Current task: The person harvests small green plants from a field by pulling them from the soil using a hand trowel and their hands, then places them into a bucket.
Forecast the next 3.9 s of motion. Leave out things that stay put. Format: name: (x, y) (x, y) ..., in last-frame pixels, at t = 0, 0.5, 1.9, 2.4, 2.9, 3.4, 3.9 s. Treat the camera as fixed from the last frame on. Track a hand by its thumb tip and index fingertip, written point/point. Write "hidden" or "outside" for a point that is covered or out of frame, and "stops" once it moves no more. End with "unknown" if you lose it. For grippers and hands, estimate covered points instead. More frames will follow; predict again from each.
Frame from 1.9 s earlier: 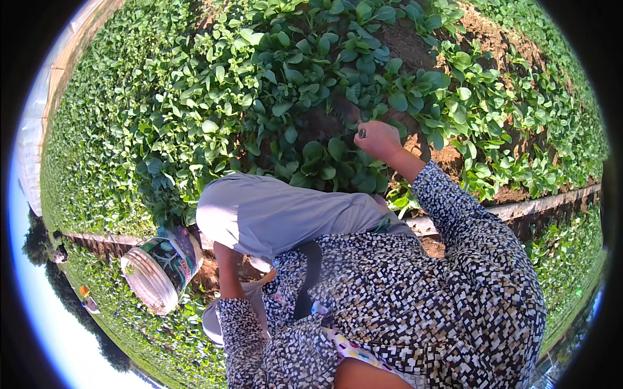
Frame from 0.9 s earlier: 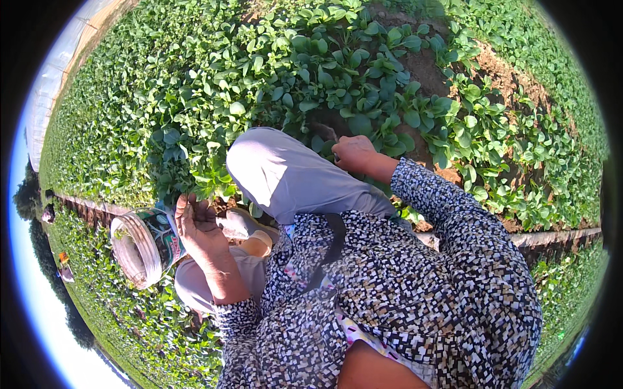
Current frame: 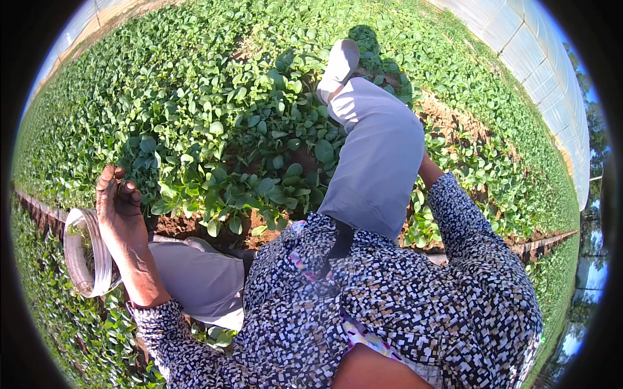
small metal hand trowel: (294, 97) (288, 54) (293, 159) (317, 154) (310, 170) (318, 138) (324, 136)
left hand: (107, 183)/(110, 168) (174, 109)/(181, 95) (267, 147)/(266, 149) (278, 145)/(277, 150) (296, 162)/(299, 148) (291, 180)/(297, 165) (301, 142)/(300, 140)
right hand: (398, 137)/(402, 139) (309, 71)/(314, 70) (311, 168)/(318, 174) (321, 169)/(326, 173) (320, 185)/(323, 187) (321, 155)/(324, 161) (325, 154)/(328, 160)

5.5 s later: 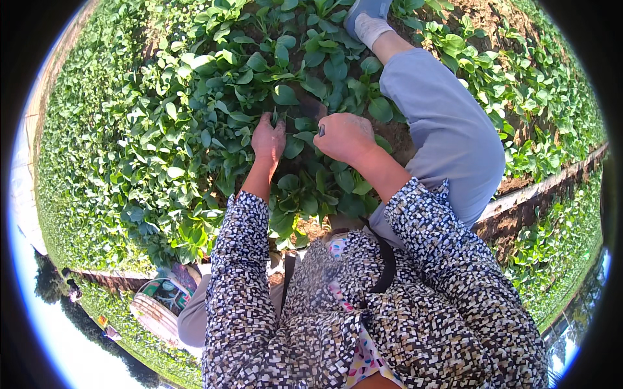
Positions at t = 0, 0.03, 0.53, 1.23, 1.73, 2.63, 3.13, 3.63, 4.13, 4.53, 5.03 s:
small metal hand trowel: (314, 110) (315, 110) (315, 112) (305, 111) (302, 111) (309, 98) (288, 91) (292, 90) (294, 83) (298, 93) (294, 92)
bunch of small green plants: hidden hidden hidden hidden hidden hidden hidden (278, 76) (273, 117) (238, 141) (237, 157)
left hand: (281, 119)/(273, 115) (284, 116)/(276, 111) (292, 104)/(291, 104) (275, 111)/(268, 107) (277, 109)/(269, 103) (256, 83)/(257, 83) (266, 95)/(262, 82) (276, 81)/(267, 74) (271, 107)/(274, 108) (206, 146)/(218, 152) (205, 150)/(203, 147)
right hand: (322, 135)/(329, 138) (323, 135)/(330, 138) (319, 133)/(327, 136) (311, 134)/(318, 135) (306, 132)/(312, 133) (311, 124)/(315, 125) (294, 113)/(298, 115) (295, 109)/(299, 112) (301, 107)/(307, 111) (300, 119)/(306, 120) (301, 104)/(306, 111)

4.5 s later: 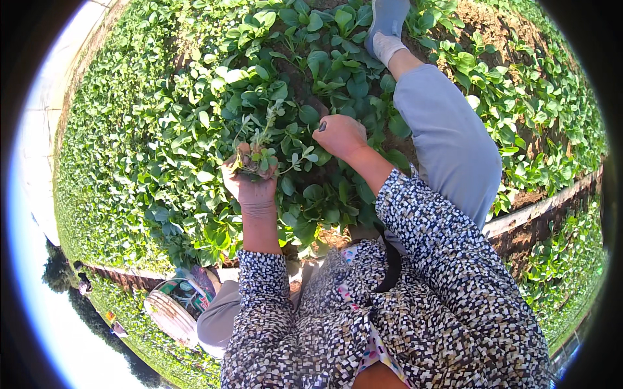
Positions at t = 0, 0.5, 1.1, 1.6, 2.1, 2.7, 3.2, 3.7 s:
small metal hand trowel: (317, 110) (313, 108) (310, 126) (310, 126) (311, 119) (303, 131) (300, 128) (293, 126)
bunch of small green plants: (264, 151) (260, 166) (285, 133) (288, 146) (274, 141) (286, 149) (279, 149) (271, 142)
left hand: (235, 154)/(245, 160) (232, 158)/(230, 155) (282, 120)/(276, 107) (283, 128)/(280, 120) (267, 112)/(267, 118) (281, 143)/(273, 139) (272, 142)/(268, 134) (265, 123)/(267, 127)
right hand: (319, 133)/(324, 134) (319, 120)/(324, 126) (313, 150)/(318, 150) (311, 148)/(312, 148) (318, 146)/(320, 146) (316, 154)/(316, 153) (313, 146)/(312, 146) (304, 135)/(311, 138)

